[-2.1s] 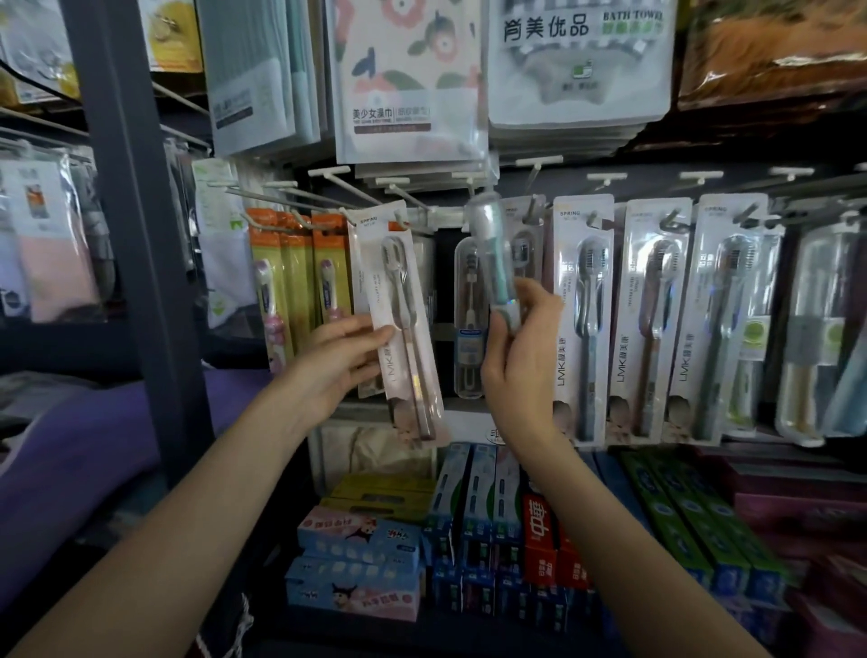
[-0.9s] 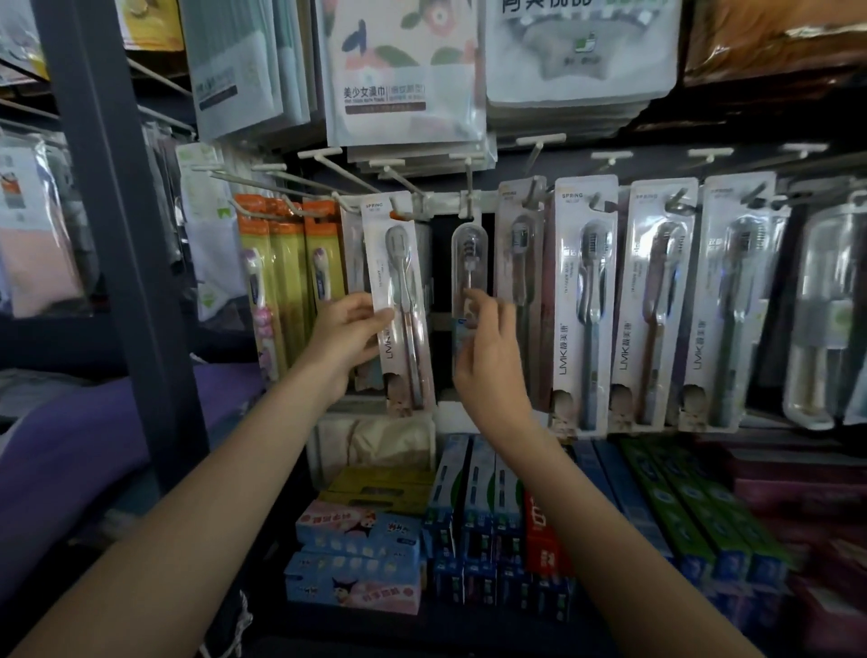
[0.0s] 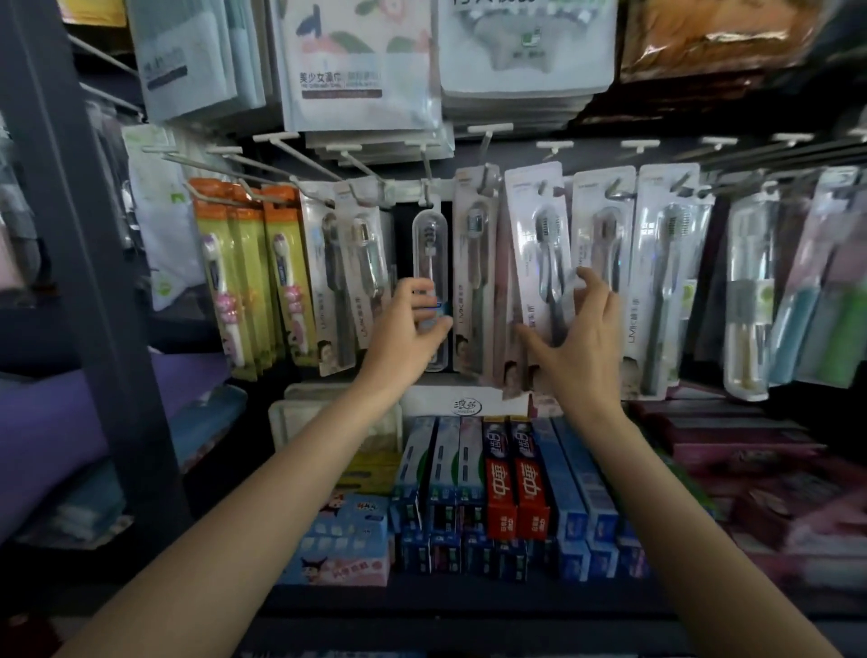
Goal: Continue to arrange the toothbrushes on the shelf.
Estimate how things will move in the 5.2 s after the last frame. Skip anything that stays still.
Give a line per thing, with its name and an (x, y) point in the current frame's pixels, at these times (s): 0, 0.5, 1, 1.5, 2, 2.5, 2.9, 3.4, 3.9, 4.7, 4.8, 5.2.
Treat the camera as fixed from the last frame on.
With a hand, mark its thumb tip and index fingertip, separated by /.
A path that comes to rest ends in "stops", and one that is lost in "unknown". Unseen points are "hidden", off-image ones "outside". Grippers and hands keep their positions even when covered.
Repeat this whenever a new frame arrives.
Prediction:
white LMK pack with gray toothbrush: (474, 271) (451, 268) (446, 269) (445, 277) (447, 295) (455, 284) (470, 249) stops
white LMK pack with blue toothbrush: (545, 271) (579, 263) (566, 284) (538, 292) (481, 283) (501, 266) (462, 267) stops
white LMK pack with green toothbrush: (661, 282) (661, 282) (661, 282) (661, 282) (661, 282) (661, 282) (661, 282) (661, 282) (646, 271) (631, 264) stops
clear case with orange-headed toothbrush: hidden hidden hidden hidden hidden hidden hidden hidden (661, 313) (637, 306) (644, 302) (696, 265)
left hand: (450, 314)/(433, 280) (434, 300)/(431, 293) (427, 301)/(427, 301) (423, 315)/(422, 295) (425, 316)/(424, 303) (438, 322)/(442, 311) (421, 324)/(412, 303) (635, 330)/(620, 296) (634, 337)/(591, 294) (616, 337)/(582, 302) (604, 332)/(576, 293) (607, 333)/(581, 292)
right hand: (517, 323)/(570, 267) (574, 316)/(604, 248) (553, 325)/(582, 263) (556, 309)/(551, 256) (504, 307)/(507, 255) (519, 288)/(530, 240) (578, 344)/(585, 312) (639, 380)/(643, 372) (699, 310)/(715, 287) (628, 346)/(651, 284) (637, 344)/(654, 290) (676, 314)/(698, 285)

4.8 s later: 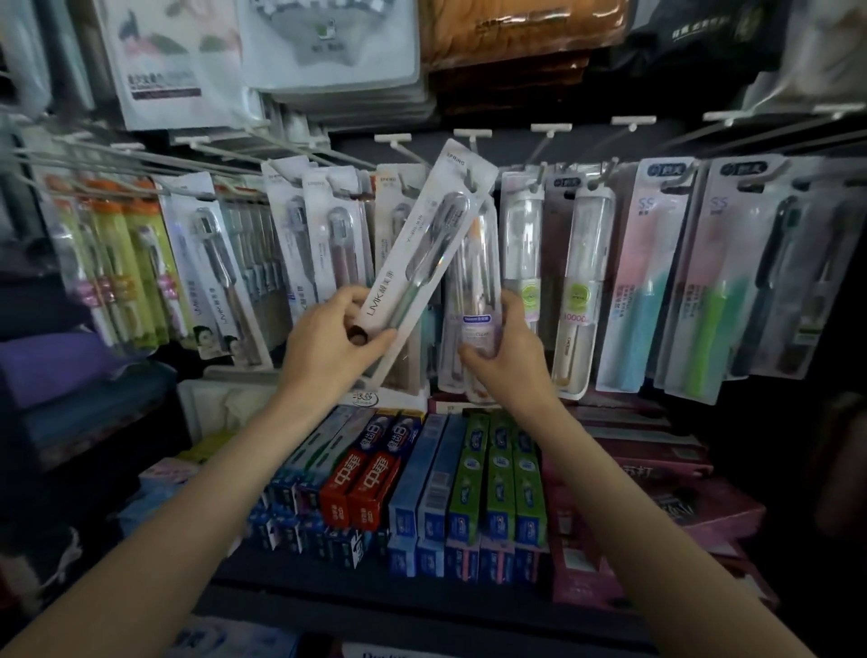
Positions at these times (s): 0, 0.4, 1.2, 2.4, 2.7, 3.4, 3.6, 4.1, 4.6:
white LMK pack with green toothbrush: (424, 261) (422, 262) (466, 281) (466, 281) (466, 281) (466, 281) (466, 281) (466, 281) (417, 267)
clear case with orange-headed toothbrush: (477, 301) (510, 265) (319, 311) (285, 266) (279, 267) stops
clear toothbrush case with green label: (523, 278) (523, 278) (523, 278) (523, 278) (523, 278) (523, 278) (523, 278) (533, 293) (474, 294)
left hand: (399, 331)/(381, 290) (399, 331)/(384, 289) (225, 335)/(236, 294) (212, 340)/(223, 293) (211, 344)/(226, 298) (316, 307)/(338, 279) (414, 296)/(418, 250) (469, 299)/(432, 253) (394, 281)/(396, 246)
right hand: (457, 344)/(488, 289) (480, 315)/(513, 286) (309, 380)/(332, 299) (282, 319)/(306, 251) (275, 318)/(301, 254) (474, 299)/(484, 279) (511, 305)/(546, 290) (516, 309)/(555, 274) (455, 311)/(489, 280)

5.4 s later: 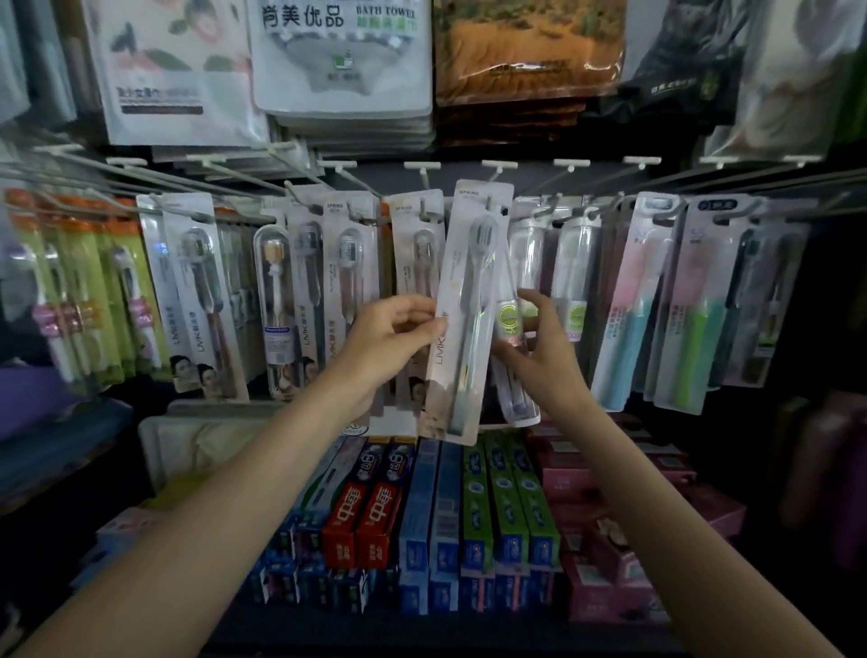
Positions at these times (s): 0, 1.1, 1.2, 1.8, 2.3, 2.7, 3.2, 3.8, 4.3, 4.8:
white LMK pack with gray toothbrush: (308, 278) (308, 278) (310, 287) (292, 295) (275, 303) (260, 309) (266, 310) (257, 311) (276, 302) (350, 330)
white LMK pack with blue toothbrush: (352, 271) (352, 271) (352, 271) (252, 284) (240, 289) (227, 288) (228, 289) (223, 292) (213, 288) (259, 304)
white LMK pack with green toothbrush: (467, 312) (474, 291) stops
clear toothbrush case with green label: (509, 319) (527, 310) stops
left hand: (444, 321)/(444, 306) (311, 308)/(294, 283) (308, 306)/(293, 282) (277, 294)/(270, 270) (262, 292)/(266, 269) (243, 286)/(247, 268) (243, 296)/(249, 277) (243, 309)/(249, 289) (236, 303)/(236, 286) (287, 324)/(282, 307)
right hand: (490, 338)/(512, 290) (336, 327)/(326, 284) (346, 328)/(335, 288) (347, 336)/(339, 302) (287, 351)/(309, 322) (305, 351)/(312, 329) (294, 346)/(295, 339) (291, 347)/(318, 324) (301, 331)/(317, 270) (382, 356)/(365, 304)

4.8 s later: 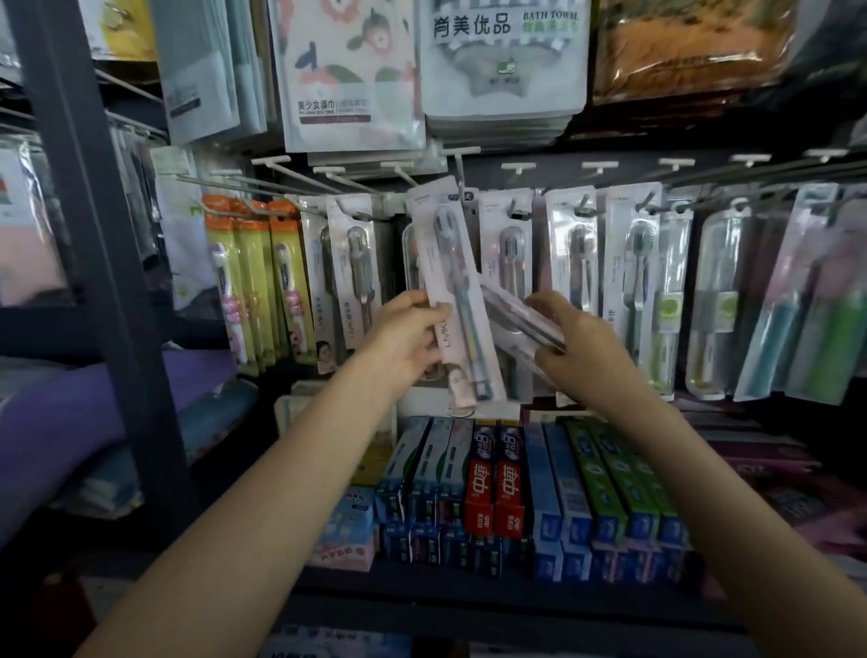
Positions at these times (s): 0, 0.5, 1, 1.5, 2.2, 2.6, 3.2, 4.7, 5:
white LMK pack with gray toothbrush: (526, 319) (598, 316) (783, 323) (860, 296) outside outside (856, 301) stops
white LMK pack with blue toothbrush: (457, 296) (447, 346) (657, 342) (745, 326) (798, 335) (805, 296) stops
white LMK pack with blue toothbrush: (508, 265) (508, 265) (508, 265) (508, 265) (508, 265) (508, 265) (508, 265) (554, 301) (491, 293)
white LMK pack with dark toothbrush: hidden hidden hidden hidden hidden hidden hidden (501, 331) (443, 337)
left hand: (453, 313)/(451, 298) (432, 359)/(432, 355) (643, 338)/(641, 332) (737, 322)/(733, 317) (797, 338)/(784, 330) (815, 321)/(817, 285) (672, 285)/(695, 257) (487, 309)/(488, 297) (466, 282)/(459, 283)
right hand: (540, 343)/(521, 295) (623, 357)/(637, 334) (800, 334)/(803, 337) outside (823, 307)/(827, 296) outside (772, 247)/(771, 230) (529, 305)/(542, 271) (470, 336)/(487, 319)

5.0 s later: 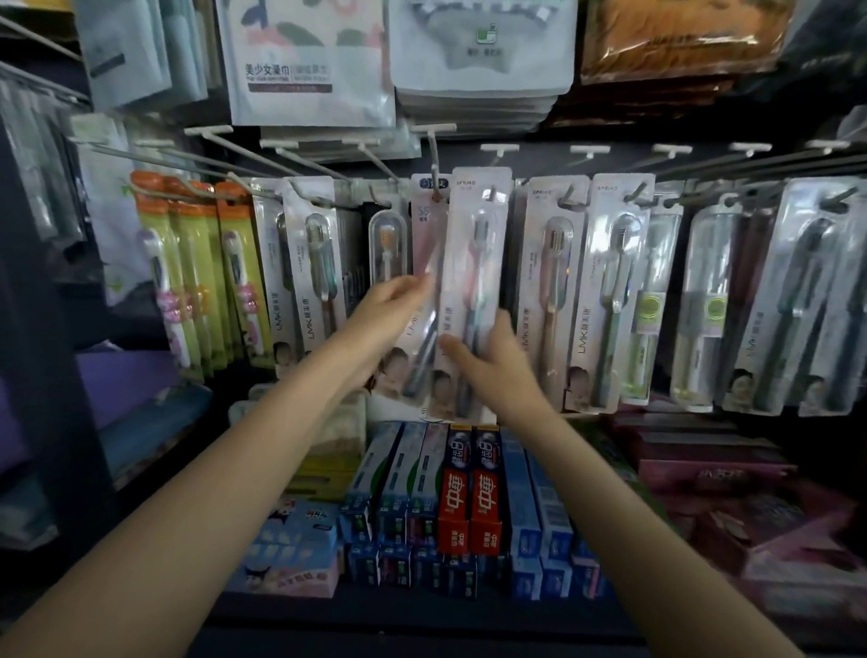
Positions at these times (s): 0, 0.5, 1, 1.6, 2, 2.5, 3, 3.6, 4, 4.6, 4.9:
white LMK pack with blue toothbrush: (469, 292) (447, 274) (442, 271) (443, 271) (440, 272) (451, 282) (477, 297) (470, 282) stops
white LMK pack with dark toothbrush: (415, 339) (379, 330) (368, 326) (373, 306) (375, 315) (395, 322) hidden hidden hidden hidden hidden
pink and teal toothbrush pack: (499, 328) (471, 330) (444, 333) (466, 300) (473, 301) (491, 304) hidden hidden hidden hidden hidden
yellow and orange children's toothbrush pack: hidden (486, 285) (484, 294) (516, 308) (528, 393) (544, 437) (572, 443) (321, 354) (229, 287) (146, 275) (165, 249)
left hand: (441, 279)/(434, 279) (447, 324)/(415, 264) (436, 318)/(411, 246) (421, 307)/(412, 245) (426, 311)/(415, 253) (441, 321)/(425, 258) (455, 382)/(450, 335) (270, 313)/(220, 264) (227, 295)/(182, 239) (225, 283)/(199, 219) (214, 301)/(199, 246)
right hand: (445, 339)/(464, 319) (422, 339)/(438, 308) (486, 333)/(505, 273) (535, 340)/(531, 290) (520, 419)/(540, 400) (574, 469)/(570, 441) (642, 443)/(601, 418) (360, 386)/(346, 329) (257, 320)/(271, 281) (352, 313)/(344, 297) (381, 297)/(366, 287)

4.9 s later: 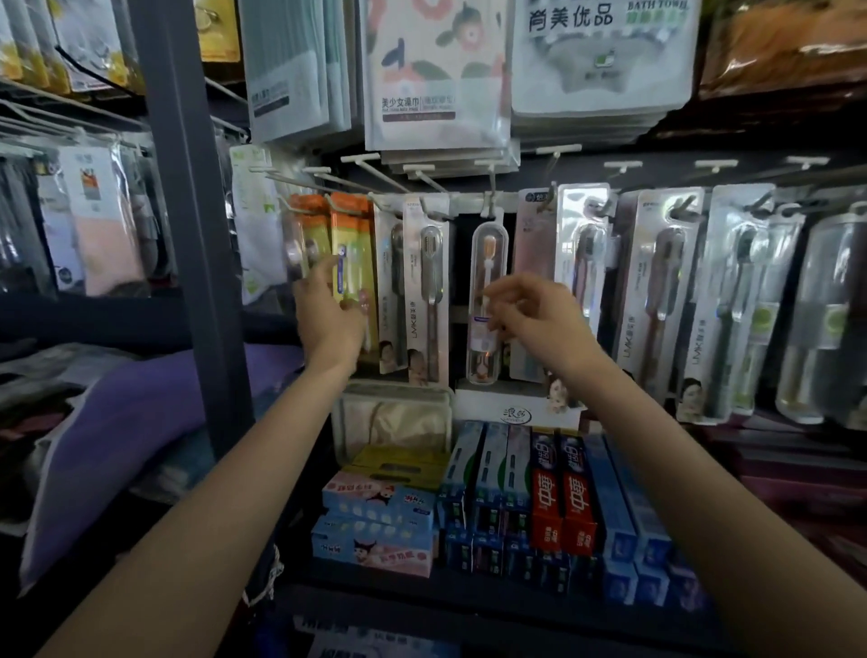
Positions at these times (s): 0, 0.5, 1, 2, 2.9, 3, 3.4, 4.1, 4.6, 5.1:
white LMK pack with blue toothbrush: (580, 278) (580, 302) (556, 284) (542, 283) (548, 310) (541, 315) (534, 331) (471, 345) (277, 377) (304, 368)
pink and teal toothbrush pack: hidden hidden hidden (569, 312) (591, 300) stops
yellow and orange children's toothbrush pack: (312, 258) (309, 284) stops
yellow and orange children's toothbrush pack: (588, 341) (588, 341) (588, 341) (600, 320) (651, 406) (654, 409) (631, 444) (560, 359) (367, 283) (365, 291)
left hand: (343, 302)/(333, 255) (587, 318)/(543, 278) (548, 315)/(520, 262) (535, 309)/(517, 248) (559, 333)/(527, 275) (550, 336)/(519, 276) (534, 326)/(521, 305) (466, 342)/(467, 333) (275, 357)/(282, 352) (305, 352)/(313, 344)
right hand: (497, 302)/(484, 292) (597, 329)/(604, 308) (592, 353)/(569, 301) (610, 347)/(614, 287) (684, 459)/(683, 431) (677, 460)/(677, 434) (650, 495)/(645, 466) (609, 424)/(601, 383) (419, 301)/(399, 283) (407, 321)/(413, 308)

